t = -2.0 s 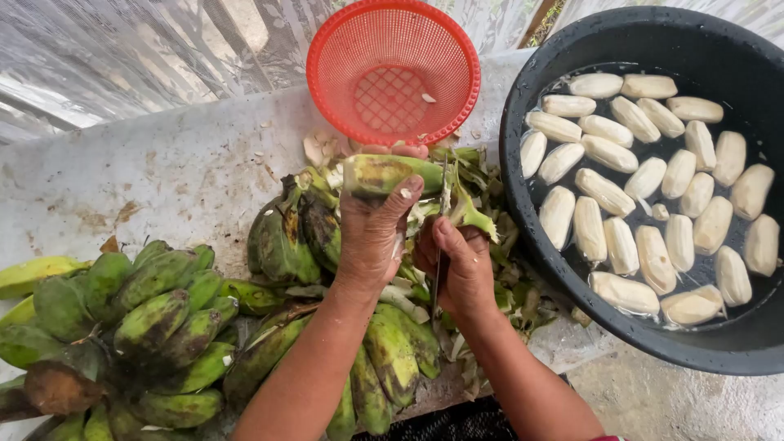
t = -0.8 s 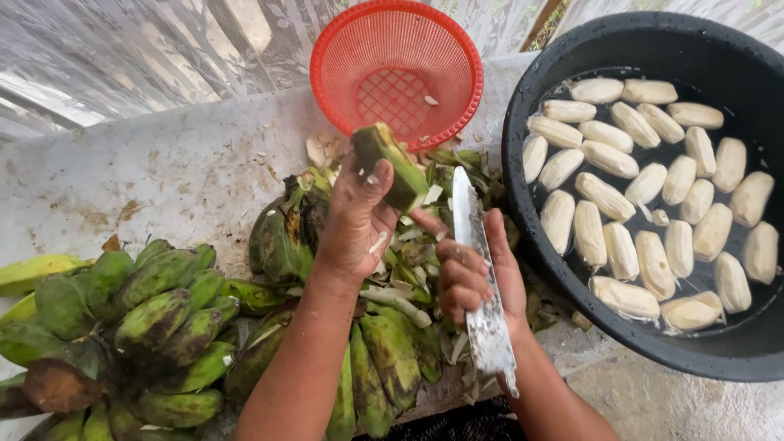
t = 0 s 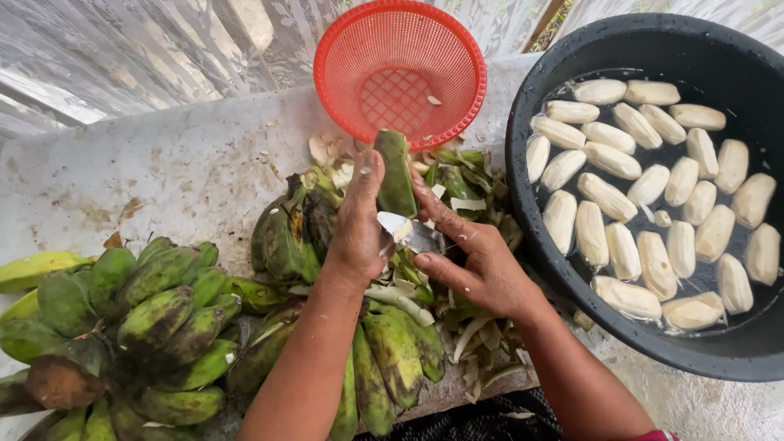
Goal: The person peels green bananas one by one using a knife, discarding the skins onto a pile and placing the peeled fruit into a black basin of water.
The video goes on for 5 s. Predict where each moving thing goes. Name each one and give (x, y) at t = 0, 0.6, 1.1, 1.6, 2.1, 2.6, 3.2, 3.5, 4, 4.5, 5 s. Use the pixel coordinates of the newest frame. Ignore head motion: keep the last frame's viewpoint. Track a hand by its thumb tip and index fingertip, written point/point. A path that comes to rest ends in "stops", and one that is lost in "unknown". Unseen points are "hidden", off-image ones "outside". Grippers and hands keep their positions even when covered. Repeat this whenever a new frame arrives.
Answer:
green banana: (396, 175) (396, 171) (406, 169) (420, 163) (421, 168) (426, 171) (396, 164) (398, 162) (394, 161) (412, 161) (404, 166)
large knife: (431, 244) (430, 257) (454, 238) (478, 222) (470, 227) (466, 216) (479, 234) (436, 225) (435, 217) (459, 228) (434, 229)
left hand: (365, 154)/(401, 141) (374, 164)/(379, 129) (385, 161)/(394, 131) (441, 194)/(421, 133) (437, 192)/(422, 139) (437, 197)/(426, 142) (369, 162)/(384, 126) (377, 165)/(387, 127) (395, 178)/(386, 123) (419, 188)/(401, 134) (382, 165)/(395, 132)
right hand: (415, 261)/(417, 186) (416, 236)/(418, 190) (449, 218)/(435, 174) (487, 196)/(443, 150) (473, 198)/(448, 163) (467, 183)/(440, 176) (477, 202)/(457, 164) (435, 239)/(442, 171) (433, 224)/(432, 176) (469, 191)/(447, 169) (440, 247)/(448, 188)

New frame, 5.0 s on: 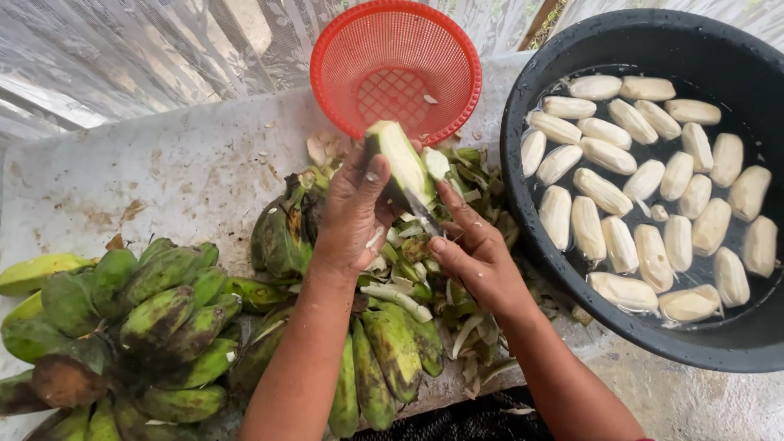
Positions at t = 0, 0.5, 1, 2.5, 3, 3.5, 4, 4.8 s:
green banana: (399, 164) (407, 170) (402, 176) (387, 185) (401, 191) (400, 196) (399, 200) (427, 214)
large knife: (431, 227) (446, 217) (438, 224) (414, 243) (453, 254) (431, 232) (480, 232) (470, 236)
left hand: (377, 164)/(390, 131) (383, 169)/(398, 133) (383, 158)/(399, 129) (363, 162)/(383, 144) (383, 163)/(408, 150) (381, 165)/(411, 158) (380, 162)/(414, 172) (419, 185)/(441, 179)
right hand: (437, 245)/(444, 186) (447, 224)/(447, 191) (437, 241)/(443, 181) (408, 263)/(412, 202) (462, 233)/(430, 207) (426, 251)/(424, 194) (489, 192)/(459, 200) (472, 198)/(452, 178)

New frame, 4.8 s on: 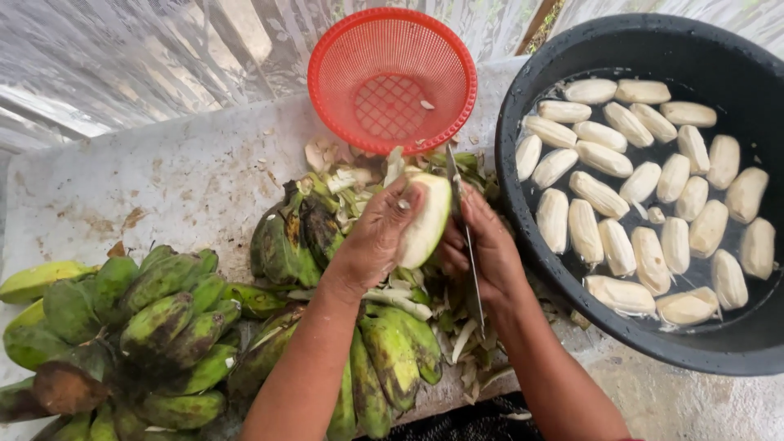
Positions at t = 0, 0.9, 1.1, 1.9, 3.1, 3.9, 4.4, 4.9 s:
green banana: (424, 218) (389, 185) (392, 189) (400, 188) (425, 204) (432, 210) (377, 169) (388, 176)
large knife: (467, 239) (424, 241) (431, 244) (422, 226) (469, 255) (479, 252) (490, 268) (454, 243)
left hand: (415, 189)/(438, 183) (362, 167)/(387, 149) (376, 174)/(385, 149) (367, 173)/(393, 145) (440, 231)/(418, 163) (449, 237)/(428, 190) (359, 158)/(376, 142) (363, 160)/(389, 147)
right hand: (468, 202)/(449, 182) (416, 258)/(426, 201) (427, 249)/(433, 206) (426, 246)/(428, 184) (466, 232)/(450, 190) (485, 212)/(466, 223) (499, 220)/(458, 218) (444, 248)/(462, 234)

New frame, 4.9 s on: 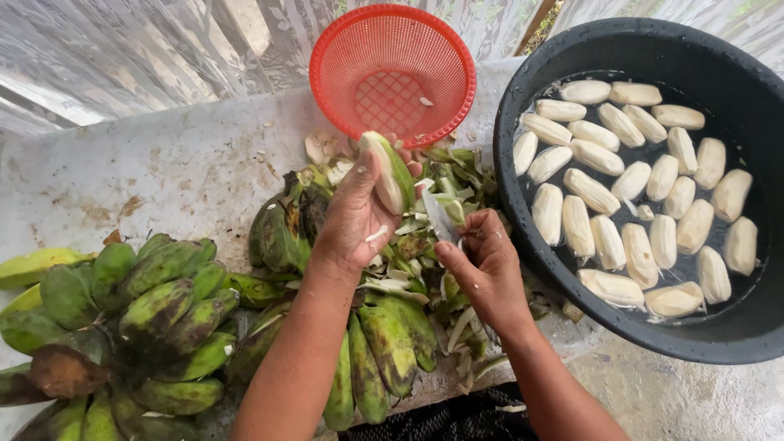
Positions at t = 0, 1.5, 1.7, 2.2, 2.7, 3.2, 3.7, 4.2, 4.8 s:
green banana: (388, 173) (402, 178) (407, 180) (417, 186) (424, 201) (419, 191) (427, 189) (430, 198) (431, 200)
large knife: (451, 239) (455, 238) (443, 230) (453, 239) (484, 268) (481, 276) (450, 230) (481, 248) (466, 279)
left hand: (365, 156)/(389, 145) (392, 177)/(397, 149) (408, 189)/(402, 152) (419, 200)/(402, 153) (413, 201)/(432, 165) (408, 195)/(431, 157) (432, 210)/(431, 161) (443, 225)/(433, 168) (430, 207)/(435, 180)
right hand: (441, 244)/(459, 231) (448, 241)/(461, 180) (440, 246)/(447, 179) (449, 228)/(443, 194) (496, 240)/(481, 227) (476, 271)/(475, 215) (447, 233)/(449, 179) (480, 222)/(457, 194) (458, 257)/(460, 202)

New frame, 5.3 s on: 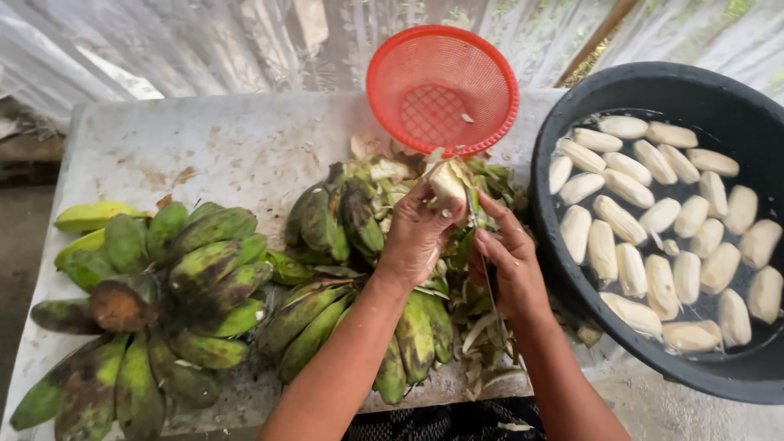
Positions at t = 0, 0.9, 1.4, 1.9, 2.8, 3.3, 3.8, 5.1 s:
green banana: (450, 187) (450, 209) (424, 192) (432, 197) (441, 204) (436, 227) (415, 207) (452, 224)
large knife: (486, 263) (495, 266) (509, 276) (454, 262) (456, 231) (494, 280) (486, 256) (470, 235)
left hand: (458, 206)/(452, 167) (437, 207)/(454, 185) (401, 175)/(428, 160) (413, 186)/(429, 171) (425, 183)/(448, 171) (435, 199)/(465, 197) (401, 173)/(440, 173) (442, 196)/(467, 191)
right hand: (480, 236)/(480, 197) (505, 252)/(480, 220) (519, 249)/(482, 222) (444, 278)/(458, 216) (456, 242)/(456, 200) (508, 238)/(484, 256) (482, 266)/(490, 229) (465, 249)/(474, 194)

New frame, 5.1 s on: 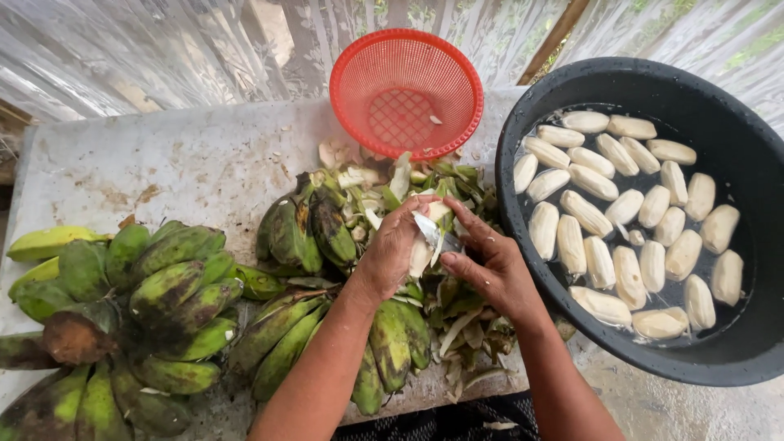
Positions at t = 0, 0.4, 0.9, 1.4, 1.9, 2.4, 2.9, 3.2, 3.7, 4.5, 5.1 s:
green banana: (428, 233) (422, 230) (420, 224) (419, 226) (422, 238) (401, 221) (421, 226) (420, 226) (417, 227) stops
large knife: (446, 244) (480, 271) (433, 267) (430, 277) (479, 283) (437, 268) (433, 275) (432, 279) (427, 279) stops
left hand: (416, 205)/(442, 199) (406, 199)/(435, 193) (399, 198)/(428, 188) (399, 198)/(430, 192) (412, 203)/(443, 202) (381, 192)/(407, 181) (409, 198)/(428, 190) (410, 197)/(428, 192) (409, 198)/(425, 190) (399, 195)/(422, 190) (397, 196)/(422, 194)
right hand: (441, 258)/(448, 202) (485, 233)/(457, 208) (424, 283)/(448, 208) (431, 297)/(447, 225) (477, 245)/(461, 205) (434, 283)/(440, 228) (430, 293)/(429, 240) (426, 298)/(428, 242) (423, 298)/(422, 242) (426, 300)/(434, 229) (419, 302)/(417, 243)

